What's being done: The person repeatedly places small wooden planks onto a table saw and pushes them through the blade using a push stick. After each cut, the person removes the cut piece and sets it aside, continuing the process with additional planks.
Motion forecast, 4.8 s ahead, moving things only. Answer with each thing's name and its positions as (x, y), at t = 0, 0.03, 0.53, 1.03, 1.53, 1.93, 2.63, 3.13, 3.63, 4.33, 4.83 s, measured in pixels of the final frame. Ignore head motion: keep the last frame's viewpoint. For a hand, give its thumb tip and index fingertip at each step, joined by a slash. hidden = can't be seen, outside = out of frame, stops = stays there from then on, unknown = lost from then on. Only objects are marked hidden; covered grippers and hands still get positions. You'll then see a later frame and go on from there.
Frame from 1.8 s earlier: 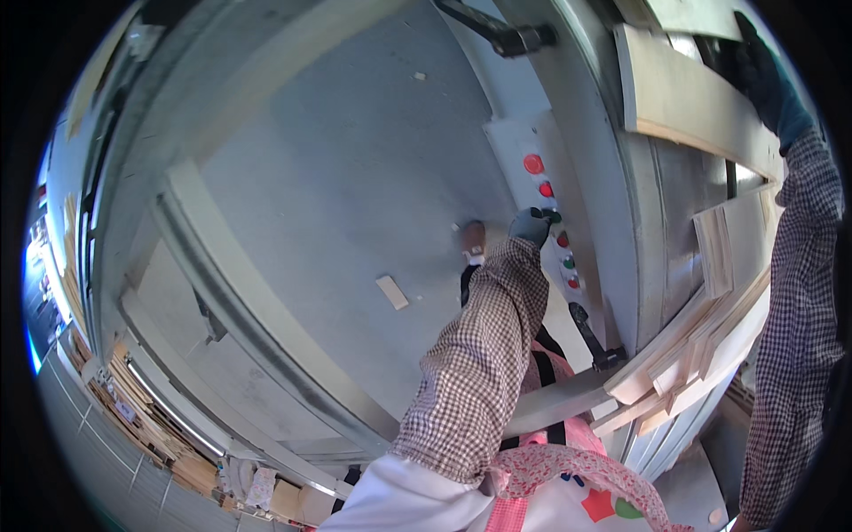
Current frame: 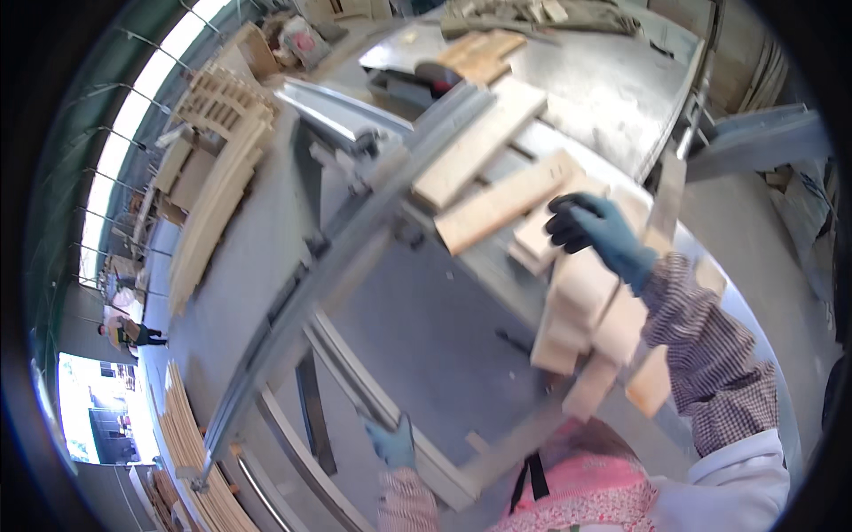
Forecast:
pale wooden plank workpiece: (479, 144) (479, 144) (479, 144) (479, 144) (479, 144) (479, 144) (479, 144) (476, 133) stops
wooden push stick plank: (655, 372) (655, 372) (655, 372) (655, 372) (655, 372) (655, 372) (681, 323) (681, 329) (705, 247) (688, 145) (471, 12)
sliding saw table with fence: (357, 237) (357, 241) (332, 246) (340, 238) (349, 206) (362, 219) (362, 219) (372, 208) stops
left hand: (404, 415)/(355, 411) (403, 412)/(356, 407) (390, 388)/(348, 381) (388, 403)/(348, 391) (387, 412)/(344, 404) (395, 403)/(351, 397) (396, 386)/(349, 379) (448, 205)/(402, 182) (439, 211)/(406, 187) (476, 187)/(458, 154) (476, 176)/(470, 153)
right hand: (564, 206)/(551, 208) (586, 227)/(571, 226) (613, 430)/(610, 427) (638, 352)/(634, 352) (619, 371)/(624, 374) (547, 446)/(546, 436) (654, 362)/(696, 348) (671, 361)/(691, 343) (712, 297)/(715, 277) (722, 230)/(724, 196) (501, 17)/(489, 3)

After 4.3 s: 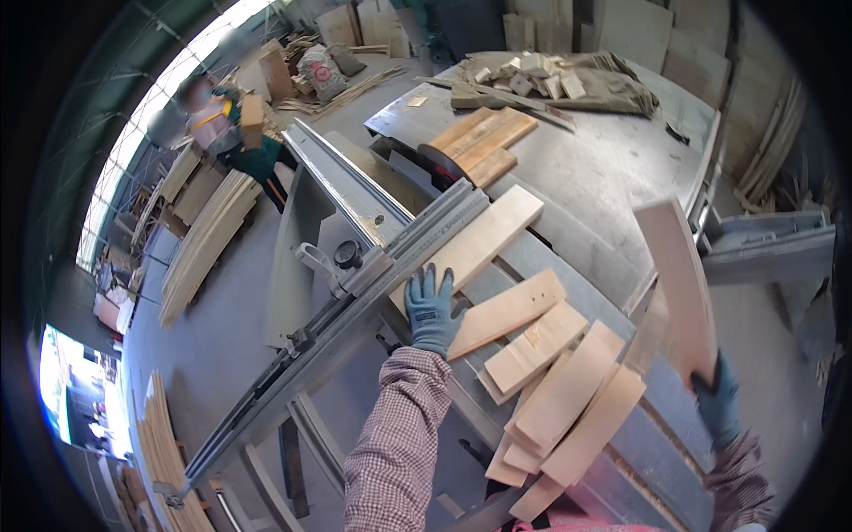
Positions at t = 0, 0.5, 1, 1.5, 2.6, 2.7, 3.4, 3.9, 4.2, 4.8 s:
wooden push stick plank: (683, 290) (486, 104) (457, 129) (507, 126) (605, 187) (621, 187) (611, 237) (600, 249) (595, 246) (596, 239)
short brown wooden plank: (491, 168) (491, 168) (491, 168) (527, 183) (586, 192) (600, 192) (617, 192) stops
brown wooden plank: (495, 142) (495, 142) (495, 142) (527, 161) (629, 171) (639, 169) (630, 169) stops
brown wooden plank: (478, 133) (478, 133) (478, 133) (505, 151) (606, 149) (607, 146) (614, 153) stops
brown wooden plank: (461, 128) (461, 128) (461, 128) (485, 144) (582, 133) (583, 130) (599, 140) stops
left hand: (461, 306)/(447, 271) (462, 296)/(458, 271) (458, 299)/(453, 273) (461, 302)/(457, 277) (456, 306)/(448, 282) (457, 306)/(448, 281) (458, 293)/(447, 269) (437, 317)/(413, 280) (433, 318)/(406, 285) (432, 316)/(390, 290)
right hand: (696, 377)/(707, 344) (511, 113)/(501, 92) (481, 126)/(466, 114) (545, 125)/(526, 108) (640, 207)/(640, 182) (654, 208)/(654, 182) (660, 278)/(663, 252) (645, 292)/(645, 269) (641, 292)/(636, 260) (640, 280)/(639, 248)

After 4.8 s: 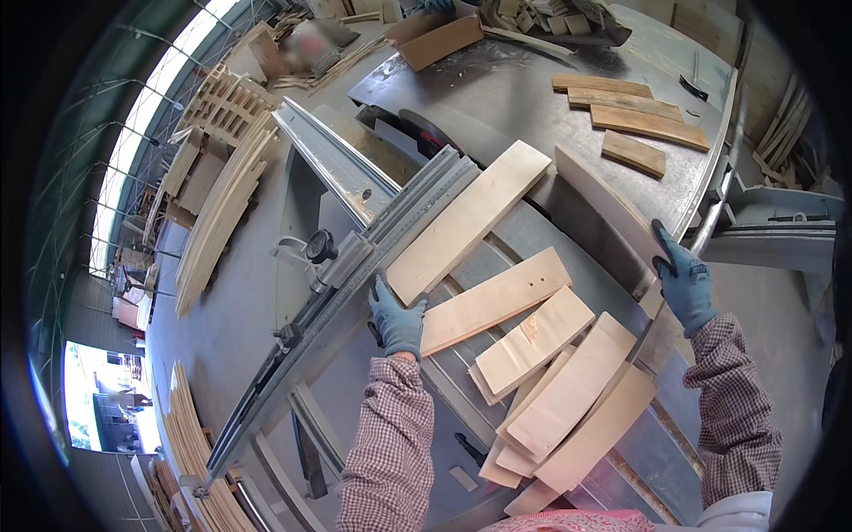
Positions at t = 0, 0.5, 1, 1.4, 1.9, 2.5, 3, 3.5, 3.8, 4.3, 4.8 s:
pale wooden plank workpiece: (469, 219) (466, 219) (467, 214) (475, 209) (475, 208) (478, 207) (480, 205) (480, 206) (467, 218) (458, 223) (475, 203)
wooden push stick plank: (611, 209) (591, 185) (606, 208) (589, 204) (589, 200) (586, 202) (591, 206) (589, 207) (564, 187) (580, 186) (603, 186)
sliding saw table with fence: (346, 298) (346, 298) (346, 298) (348, 296) (348, 295) (352, 296) (350, 294) (350, 295) (347, 296) (322, 334) (340, 294)
small pale wooden block: hidden hidden hidden hidden hidden hidden hidden hidden (483, 145) (447, 121) (447, 121)
left hand: (427, 298)/(380, 272) (425, 297)/(391, 274) (456, 277)/(433, 243) (465, 262)/(424, 205) (463, 262)/(422, 207) (465, 260)/(424, 212) (463, 258)/(428, 215) (465, 258)/(425, 212) (465, 257)/(423, 214) (463, 262)/(427, 214) (450, 270)/(435, 228)
right hand: (662, 261)/(662, 223) (641, 237)/(631, 199) (666, 255)/(658, 216) (654, 244)/(640, 210) (647, 237)/(637, 201) (642, 243)/(634, 205) (642, 248)/(635, 211) (640, 246)/(633, 211) (612, 220)/(607, 184) (642, 215)/(641, 187) (641, 227)/(645, 198)

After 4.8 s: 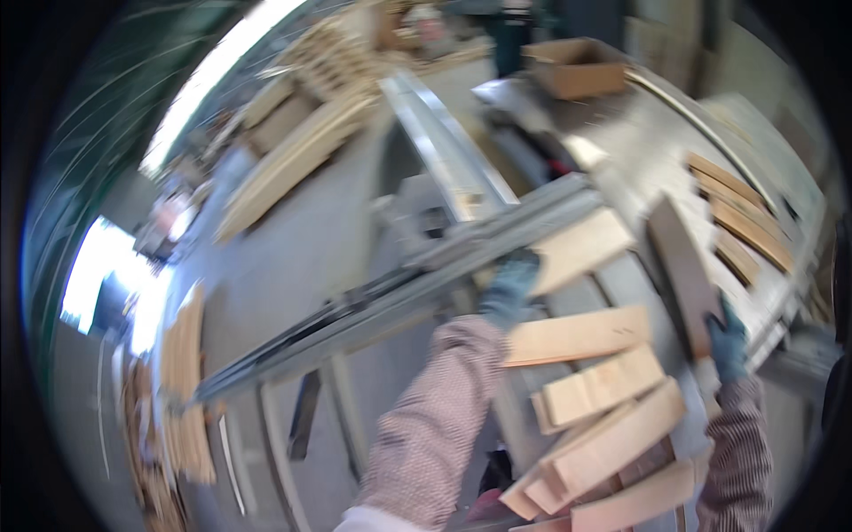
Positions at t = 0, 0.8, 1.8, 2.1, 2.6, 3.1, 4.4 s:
pale wooden plank workpiece: (572, 253) (593, 247) (584, 245) (583, 240) (580, 242) (568, 244) (563, 261)
wooden push stick plank: (684, 274) (704, 301) (691, 284) (690, 275) (679, 271) (669, 255) (700, 306)
sliding saw table with fence: (413, 293) (433, 300) (428, 292) (427, 287) (426, 283) (423, 279) (420, 301)
small pale wooden block: (586, 150) (586, 150) (586, 150) (586, 150) (586, 150) (607, 159) (593, 131)
small pale wooden block: hidden hidden hidden hidden hidden (641, 164) (623, 148)
left hand: (525, 308)/(529, 262) (573, 288)/(573, 247) (572, 284)/(550, 225) (568, 282)/(545, 228) (564, 282)/(542, 230) (563, 279)/(539, 228) (539, 308)/(517, 265)
right hand: (705, 320)/(715, 295) (723, 350)/(735, 318) (723, 334)/(726, 298) (724, 326)/(726, 289) (715, 316)/(717, 282) (702, 306)/(704, 273) (727, 341)/(737, 307)

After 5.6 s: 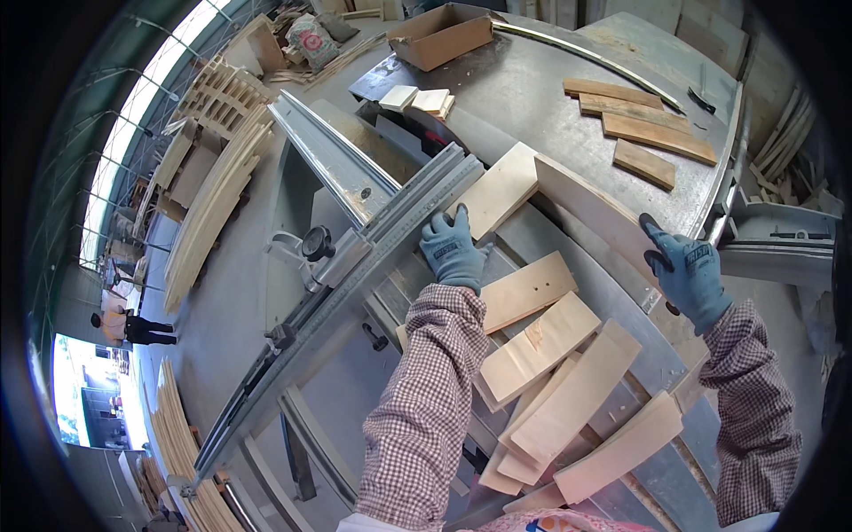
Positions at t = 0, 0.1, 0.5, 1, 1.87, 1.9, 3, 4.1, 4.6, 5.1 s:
pale wooden plank workpiece: (491, 194) (493, 193) (490, 193) (491, 191) hidden hidden (484, 202) (500, 188) (503, 183) (504, 181)
wooden push stick plank: (600, 215) (599, 212) (594, 208) (591, 206) (588, 205) (588, 205) (554, 158) (629, 224) (600, 209) (597, 202)
left hand: (492, 241)/(457, 204) (494, 238)/(452, 190) (490, 237)/(440, 175) (489, 236)/(442, 175) unknown
right hand: (655, 256)/(648, 220) (656, 252)/(648, 215) (655, 243)/(643, 206) (648, 242)/(641, 208) (644, 249)/(638, 212) (645, 249)/(639, 212) (590, 172)/(587, 143) (674, 262)/(673, 226) (658, 255)/(653, 226) (651, 242)/(648, 213)

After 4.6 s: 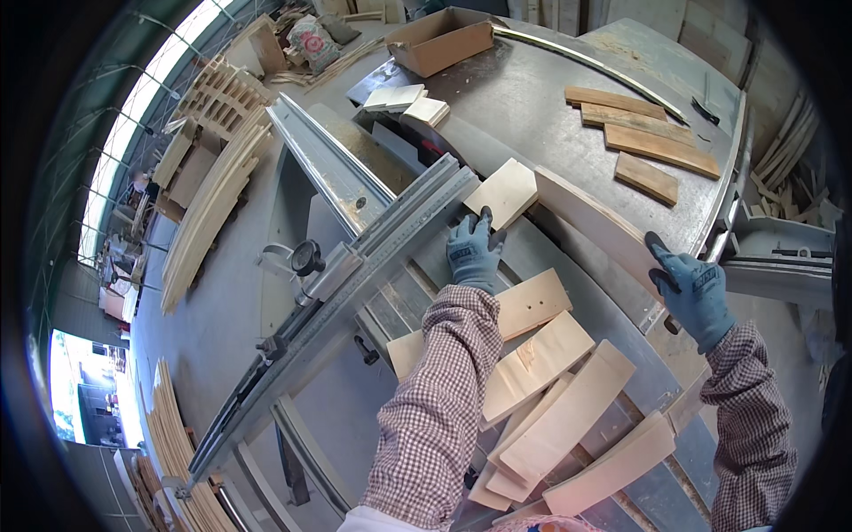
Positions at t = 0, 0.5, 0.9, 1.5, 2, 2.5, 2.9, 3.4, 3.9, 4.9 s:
wooden push stick plank: (602, 226) (599, 219) (596, 218) (594, 218) (592, 220) (591, 220) (580, 193) (576, 188) (545, 159) (608, 195)
small pale wooden block: (426, 110) (426, 110) (426, 110) (426, 110) (426, 110) (426, 110) (426, 110) (426, 110) (442, 116) (465, 96)
small pale wooden block: hidden hidden hidden hidden hidden (513, 178) (494, 154) (480, 148) (495, 132) (518, 109)
left hand: (503, 236)/(486, 210) (504, 235)/(488, 209) (504, 232)/(489, 209) (505, 232)/(489, 209) (505, 232)/(487, 210) (505, 231)/(486, 210) (505, 232)/(486, 206) (505, 234)/(487, 207) (506, 235)/(487, 209) (505, 236)/(464, 202)
right hand: (659, 275)/(656, 245) (653, 263)/(651, 232) (658, 261)/(649, 223) (652, 262)/(649, 233) (650, 265)/(643, 227) (648, 262)/(643, 228) (626, 218)/(620, 185) (631, 204)/(615, 169) (593, 170)/(578, 140) (657, 232)/(662, 200)

